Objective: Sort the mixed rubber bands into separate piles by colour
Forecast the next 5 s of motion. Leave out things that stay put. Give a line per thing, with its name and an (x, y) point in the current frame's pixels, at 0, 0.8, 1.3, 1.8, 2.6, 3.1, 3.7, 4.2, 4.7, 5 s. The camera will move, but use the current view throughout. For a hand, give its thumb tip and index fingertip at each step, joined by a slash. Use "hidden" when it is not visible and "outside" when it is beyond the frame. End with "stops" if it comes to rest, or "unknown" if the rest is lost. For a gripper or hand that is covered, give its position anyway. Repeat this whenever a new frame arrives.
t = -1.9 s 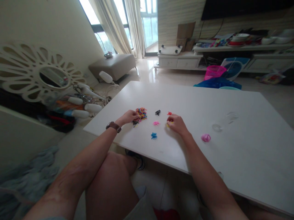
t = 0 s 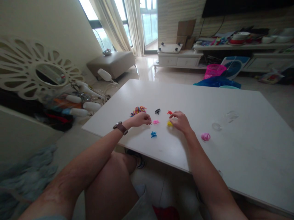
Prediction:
black rubber band: (150, 124) (153, 121) (160, 115) (159, 111) hidden hidden hidden hidden hidden hidden
left hand: (152, 124)/(150, 124) (155, 121)/(153, 121) (151, 121)/(151, 118) (152, 119)/(153, 115) (159, 121)/(160, 118) (142, 116)/(141, 116) (137, 127)/(136, 126) (135, 121)/(136, 120) (140, 121)/(141, 120) (141, 121)/(140, 121)
right hand: (171, 120)/(169, 120) (155, 127)/(151, 124) (162, 121)/(160, 120) (161, 114)/(160, 113) (172, 120)/(170, 121) (178, 121)/(177, 121) stops

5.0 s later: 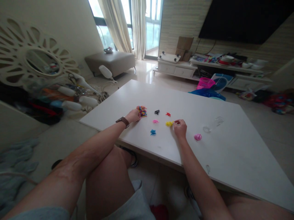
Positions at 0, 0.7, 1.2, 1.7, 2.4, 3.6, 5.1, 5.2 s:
left hand: (139, 120)/(139, 120) (138, 118)/(138, 118) (149, 120)/(149, 120) (152, 121)/(153, 122) (152, 120)/(153, 121) (158, 124)/(158, 122) (165, 122)/(161, 124) (165, 122)/(161, 124)
right hand: (175, 123)/(174, 123) (175, 123)/(174, 123) (174, 123)/(174, 123) (174, 123)/(174, 123) (174, 123)/(174, 123) (171, 120)/(171, 122) (162, 124)/(161, 125) (162, 124)/(161, 125)

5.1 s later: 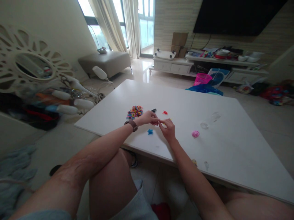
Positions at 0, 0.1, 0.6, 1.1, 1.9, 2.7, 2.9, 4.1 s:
black rubber band: (158, 123) (159, 123) (157, 111) hidden hidden hidden hidden hidden
yellow rubber band: hidden hidden hidden hidden hidden (143, 117) (148, 118) (152, 120)
left hand: (162, 121)/(159, 122) (162, 121)/(159, 123) (143, 111)/(142, 113) (138, 117)/(138, 116) (136, 117)/(137, 116) (141, 118)/(142, 116) (146, 120)/(148, 117) (151, 121)/(153, 118)
right hand: (159, 123)/(158, 124) (159, 123)/(158, 124) (158, 111)/(158, 113) (159, 113)/(159, 114) (162, 117)/(161, 117) (161, 118)/(159, 119) (155, 119)/(155, 120) (156, 119)/(156, 122)

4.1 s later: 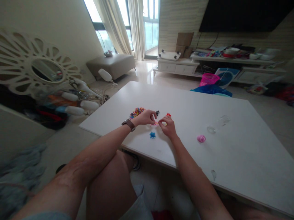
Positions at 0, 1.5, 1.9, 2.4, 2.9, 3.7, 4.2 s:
red rubber band: (157, 122) (158, 121) (171, 116) (171, 115) hidden hidden hidden
yellow rubber band: (155, 122) (155, 121) (154, 122) (155, 122) (161, 125) hidden hidden
left hand: (154, 123)/(156, 121) (155, 122)/(155, 118) (153, 123)/(155, 119) (156, 123)/(156, 119) (160, 125)/(161, 120) (151, 115)/(152, 113) (140, 115)/(140, 115)
right hand: (159, 122)/(159, 125) (161, 121)/(161, 123) (172, 115)/(172, 117) (173, 115)/(172, 117) (161, 125)/(161, 126) (174, 117)/(174, 115) (176, 114)/(174, 114)

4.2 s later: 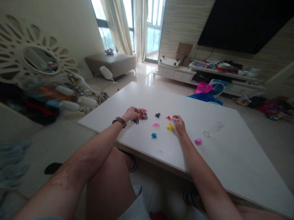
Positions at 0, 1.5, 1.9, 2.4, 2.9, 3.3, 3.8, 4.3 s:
left hand: (140, 116)/(140, 116) (140, 120)/(136, 119) (139, 121)/(135, 120) (136, 124)/(136, 123) (136, 124)/(136, 124) (138, 121)/(136, 122) (138, 119)/(135, 120) (140, 117)/(139, 119)
right hand: (175, 118)/(173, 117) (176, 119)/(173, 119) (176, 118)/(173, 119) (176, 118)/(172, 120) (174, 119)/(171, 121) stops

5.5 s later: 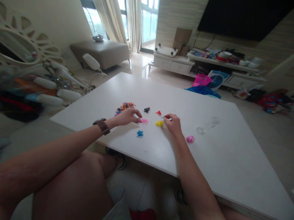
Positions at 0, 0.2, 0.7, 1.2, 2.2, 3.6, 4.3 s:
blue rubber band: (140, 122) (140, 120) (141, 121) (143, 122) (143, 129) hidden hidden
left hand: (144, 122)/(141, 119) (143, 120)/(140, 118) (143, 121)/(141, 119) (144, 122)/(144, 121) (142, 120)/(142, 120) (133, 103)/(134, 102) (128, 112)/(128, 109)
right hand: (164, 117)/(163, 119) (163, 120)/(162, 121) (159, 120)/(158, 122) (164, 121)/(161, 120) (147, 129)/(145, 130) stops

